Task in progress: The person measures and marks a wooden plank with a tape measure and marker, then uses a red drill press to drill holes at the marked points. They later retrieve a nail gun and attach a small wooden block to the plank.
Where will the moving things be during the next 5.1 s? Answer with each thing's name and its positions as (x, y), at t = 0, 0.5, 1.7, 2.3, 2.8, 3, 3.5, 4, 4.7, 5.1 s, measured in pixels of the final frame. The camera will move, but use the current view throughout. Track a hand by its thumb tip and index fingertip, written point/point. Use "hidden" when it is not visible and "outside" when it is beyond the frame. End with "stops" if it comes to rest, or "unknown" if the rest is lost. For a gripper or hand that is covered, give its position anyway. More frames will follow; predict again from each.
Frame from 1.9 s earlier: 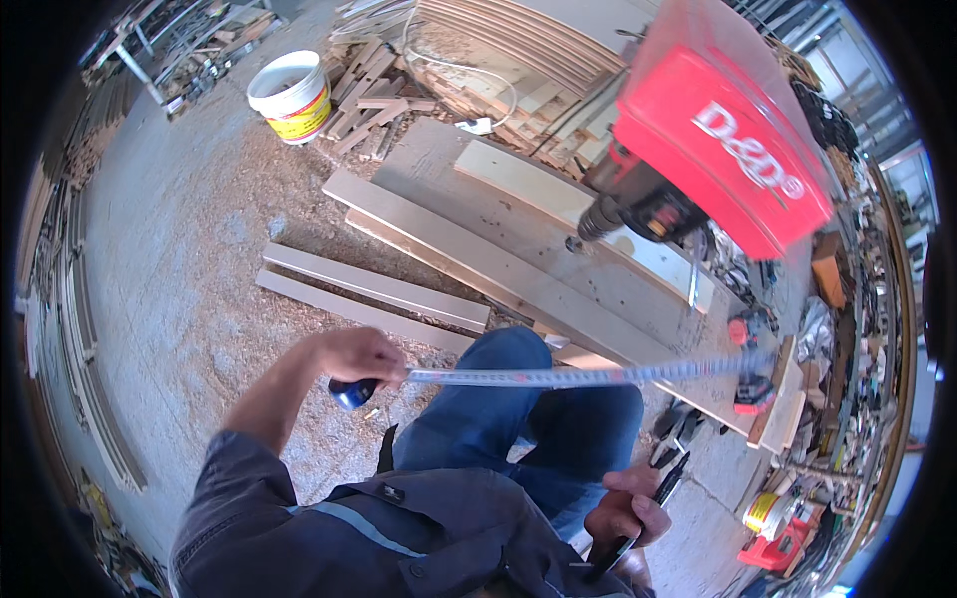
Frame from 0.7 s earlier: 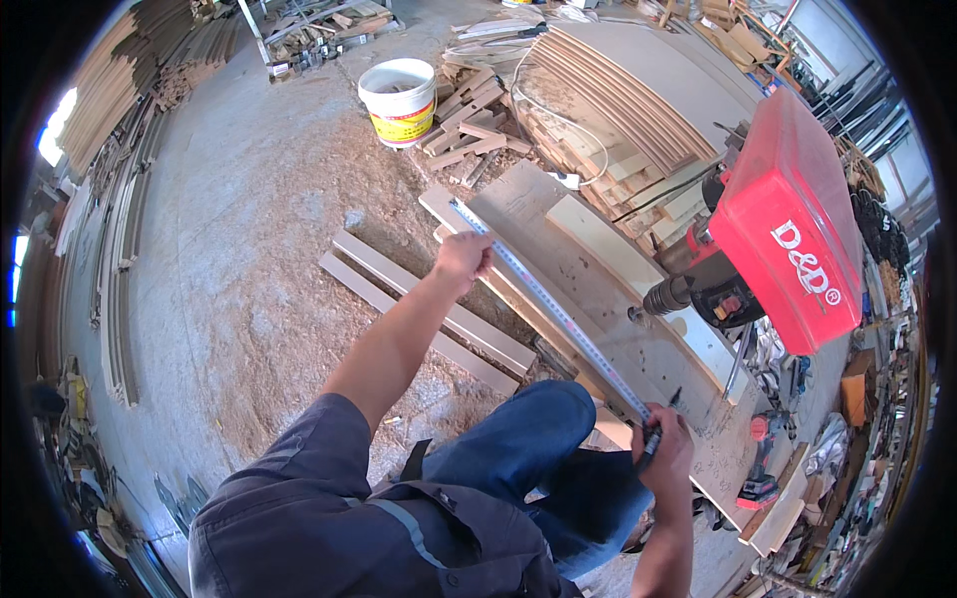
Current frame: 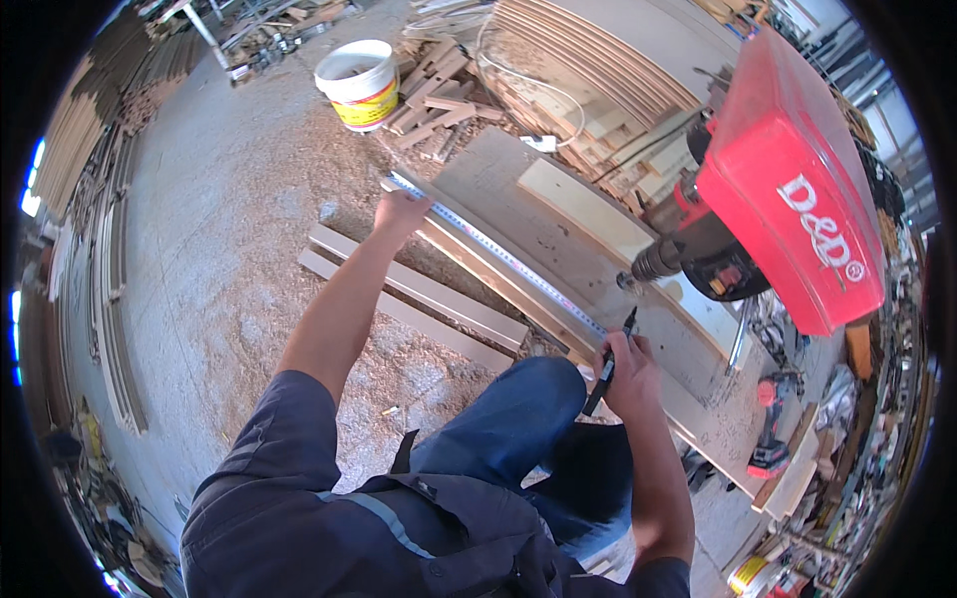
blue tape measure: (604, 341) (639, 358) (646, 368) (635, 388) (494, 456) (458, 460) (389, 299) (442, 251) (431, 247) (431, 247)
black marker: (609, 366) (639, 385) (647, 391) (643, 412) (506, 488) (576, 542) (682, 451) (648, 391) (653, 388) (653, 385)
left hand: (433, 201)/(419, 214) (431, 197)/(416, 211) (429, 199)/(413, 215) (418, 192)/(410, 212) (483, 433)/(521, 420) (459, 420)/(471, 437) (442, 293)/(428, 292) (493, 257)/(455, 246) (484, 252)/(448, 240) (485, 252)/(448, 242)
right hand: (603, 358)/(609, 347) (633, 379)/(640, 368) (637, 390)/(643, 382) (629, 407)/(639, 396) (461, 471)/(498, 470) (518, 525)/(557, 534) (674, 429)/(697, 433) (640, 376)/(652, 375) (641, 378)/(657, 370) (641, 377)/(657, 368)

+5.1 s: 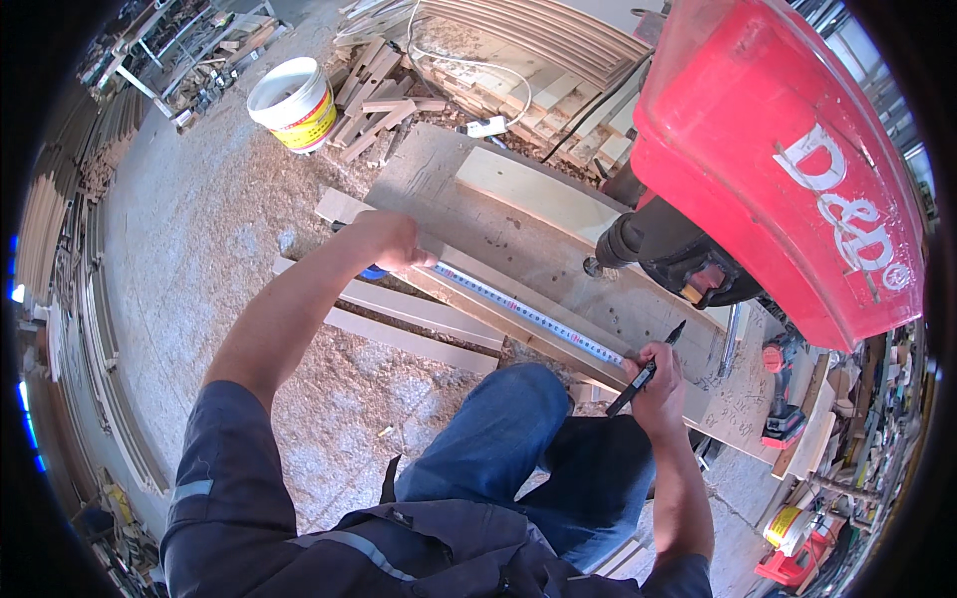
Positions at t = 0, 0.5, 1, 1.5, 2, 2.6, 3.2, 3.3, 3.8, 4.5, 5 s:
blue tape measure: (372, 271) (372, 271) (369, 270) (368, 270) (369, 269) (368, 269) (370, 270) (369, 271) (314, 395) (410, 460) (411, 460)
black marker: (643, 374) (643, 374) (647, 375) (633, 340) (627, 339) (626, 337) (646, 330) (649, 331) (636, 341) (621, 350) (622, 350)
left hand: (433, 261)/(395, 258) (431, 264)/(394, 257) (429, 262)/(389, 258) (427, 262)/(387, 257) (428, 261)/(390, 258) (429, 263)/(389, 257) (430, 261)/(389, 257) (429, 262)/(389, 257) (377, 387)/(351, 387) (438, 476)/(412, 466) (438, 477)/(412, 466)
right hand: (628, 366)/(644, 355) (626, 367)/(644, 354) (627, 353)/(636, 324) (598, 323)/(592, 329) (591, 323)/(592, 336) (591, 321)/(592, 334) (618, 309)/(610, 321) (621, 310)/(614, 323) (606, 323)/(600, 328) (593, 328)/(592, 336) (591, 328)/(591, 333)

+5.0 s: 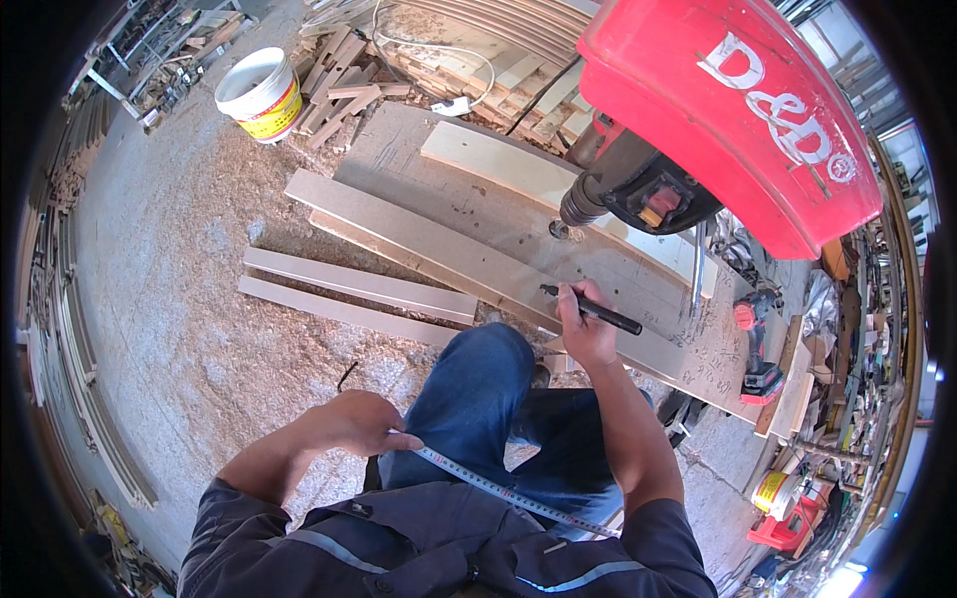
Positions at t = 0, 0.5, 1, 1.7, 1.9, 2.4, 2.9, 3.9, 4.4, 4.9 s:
blue tape measure: (392, 434) (392, 434) (392, 434) (392, 435) (392, 435) (392, 435) (392, 434) (609, 459) (707, 453) (725, 370)
black marker: (594, 309) (594, 308) (593, 307) (593, 309) (594, 307) (594, 307) (593, 307) (651, 529) (678, 483) (705, 387)
right hand: (561, 289)/(561, 294) (561, 288)/(562, 296) (562, 287)/(564, 300) (559, 293)/(562, 305) (562, 288)/(564, 300) (560, 288)/(561, 299) (559, 289)/(561, 303) (633, 508)/(658, 485) (668, 445)/(702, 445) (695, 371)/(716, 371)

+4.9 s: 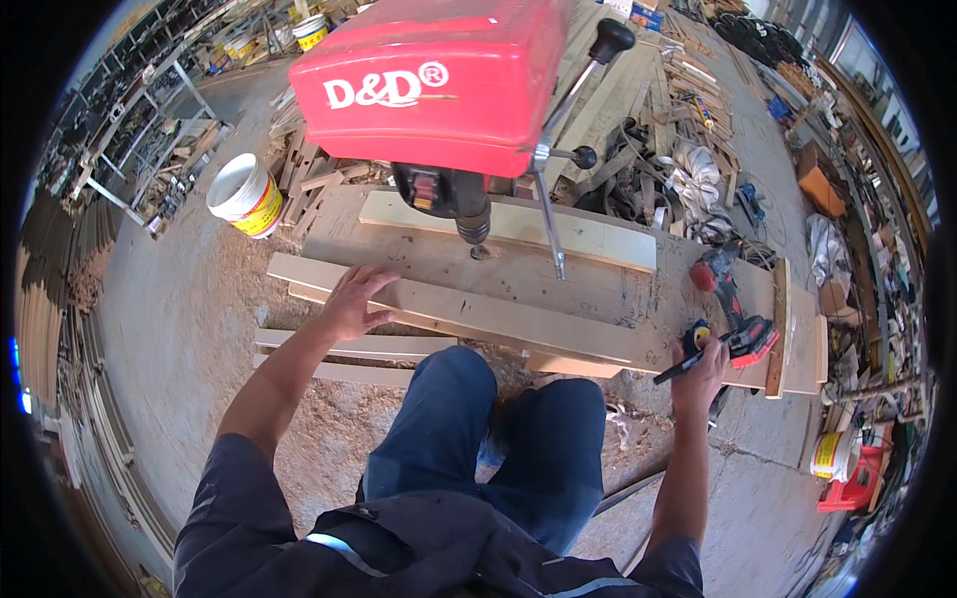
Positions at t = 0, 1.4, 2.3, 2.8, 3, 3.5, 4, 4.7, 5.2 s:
black marker: (685, 363) hidden (691, 273) (623, 314) (614, 314) (593, 302) (583, 290) stops
long wooden plank: (449, 305) (448, 245) (459, 245) (448, 243) (449, 243) (447, 243) (431, 240) stops
drill press feed handle with black knobs: (547, 152) (587, 227) (615, 200) (584, 224) (587, 232) (575, 215) (575, 202) stops
left hand: (391, 316)/(394, 275) (426, 260)/(422, 226) (431, 256)/(428, 226) (430, 256)/(426, 228) (429, 257)/(426, 229) (422, 260)/(418, 231) (402, 362)/(400, 333) (396, 397)/(394, 372) (379, 356)/(375, 334)
right hand: (670, 350)/(692, 343) (660, 43)/(673, 34) (681, 184)/(706, 198) (620, 258)/(643, 273) (611, 263)/(637, 276) (591, 261)/(603, 269) (577, 252)/(599, 252) stops

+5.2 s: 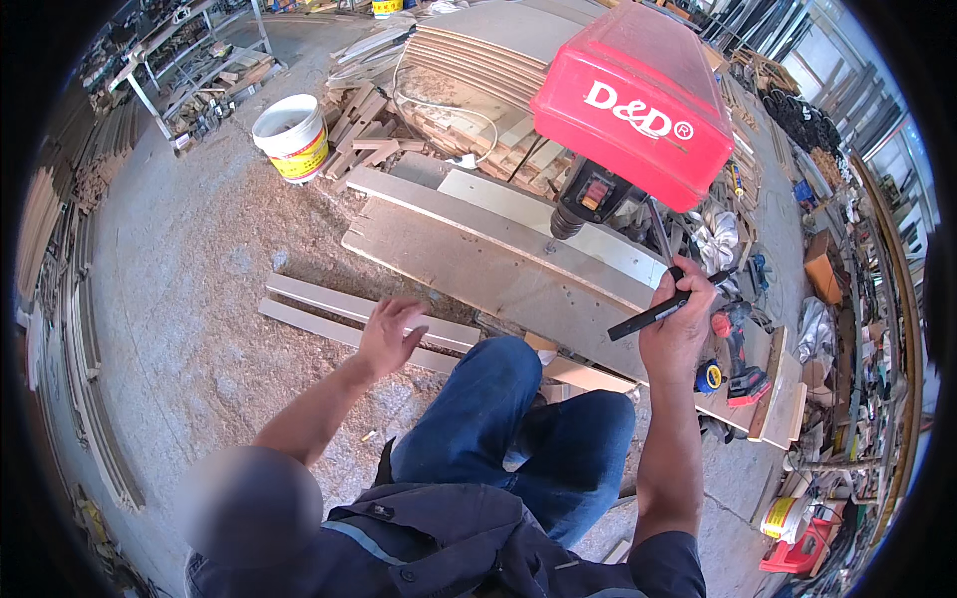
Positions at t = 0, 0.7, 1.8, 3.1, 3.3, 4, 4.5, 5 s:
black marker: (662, 309) (696, 302) (771, 202) (780, 299) (769, 310) (695, 334) (683, 332) (672, 330)
long wooden plank: (499, 230) (508, 236) (533, 251) (521, 247) stops
drill press feed handle with black knobs: (661, 236) (675, 240) (637, 251) (629, 269) (626, 261) (687, 277) (677, 268) (668, 265)
left hand: (422, 329)/(425, 307) (437, 230)/(434, 188) (455, 236)/(448, 180) (462, 237)/(445, 183) stops
right hand: (664, 280)/(681, 283) (693, 264)/(713, 265) (748, 166)/(764, 155) (776, 235)/(810, 224) (772, 241)/(795, 239) (714, 281)/(725, 297) (691, 298)/(706, 310) (680, 300)/(694, 313)

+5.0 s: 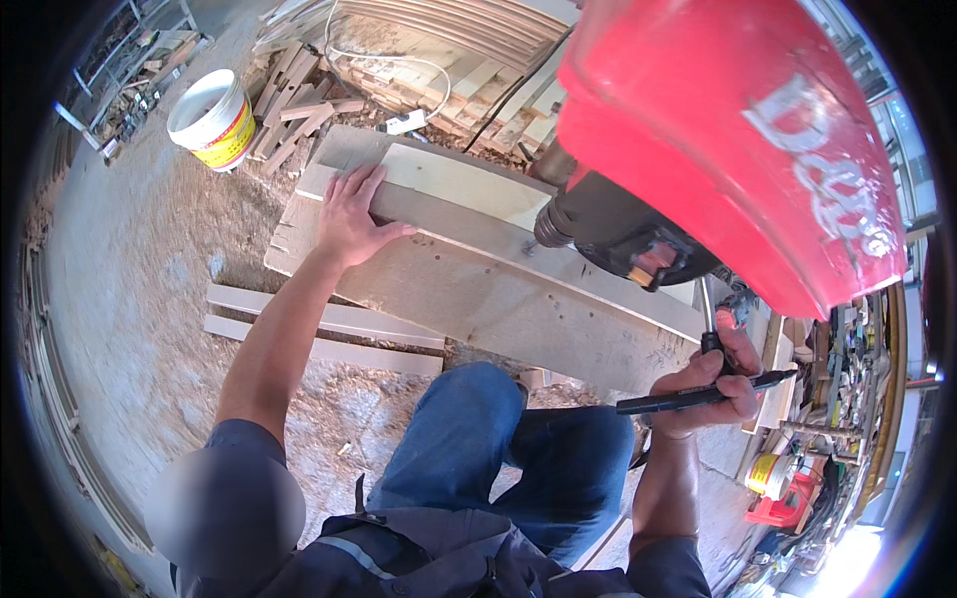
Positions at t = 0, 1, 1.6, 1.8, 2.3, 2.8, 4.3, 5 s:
black marker: (700, 395) (629, 451) (638, 448) (675, 476) (632, 512) (582, 515) (760, 403) (799, 381)
long wooden plank: (493, 239) (539, 255) (539, 255) (539, 255) (539, 255) (539, 255) (503, 245) (499, 233)
drill press feed handle with black knobs: (707, 314) (702, 274) (702, 274) (702, 274) (702, 274) (702, 274) (712, 301) (751, 316)
left hand: (409, 229)/(380, 165) (578, 490)/(571, 463) (566, 506)/(537, 498) (566, 512)/(540, 491) (566, 525)/(547, 503) (544, 532)/(522, 515) (479, 258)/(479, 216) (488, 253)/(490, 212)
right hand: (712, 355)/(729, 376) (630, 425)/(660, 431) (625, 441)/(640, 444) (676, 459)/(661, 451) (647, 501)/(612, 510) (596, 499)/(574, 507) (745, 381)/(754, 343) (779, 346)/(781, 319)

